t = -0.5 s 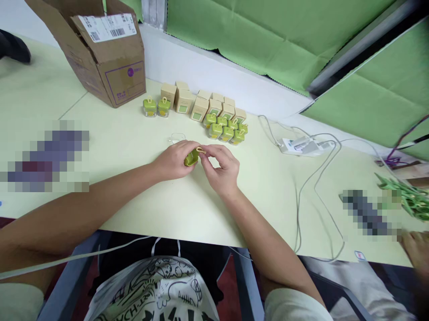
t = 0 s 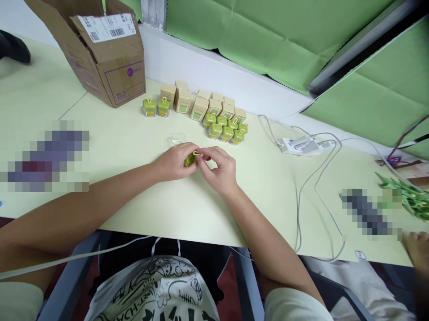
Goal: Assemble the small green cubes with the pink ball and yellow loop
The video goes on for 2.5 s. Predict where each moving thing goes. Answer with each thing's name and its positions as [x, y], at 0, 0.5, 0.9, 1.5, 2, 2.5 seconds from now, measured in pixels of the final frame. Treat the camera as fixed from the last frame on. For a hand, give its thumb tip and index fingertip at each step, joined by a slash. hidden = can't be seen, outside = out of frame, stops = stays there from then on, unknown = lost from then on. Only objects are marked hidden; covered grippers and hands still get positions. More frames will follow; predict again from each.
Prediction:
right hand: [199, 157]/[195, 154] [200, 155]/[196, 152] [203, 155]/[197, 150] [197, 161]/[191, 157] [197, 160]/[191, 158] [197, 162]/[193, 162]

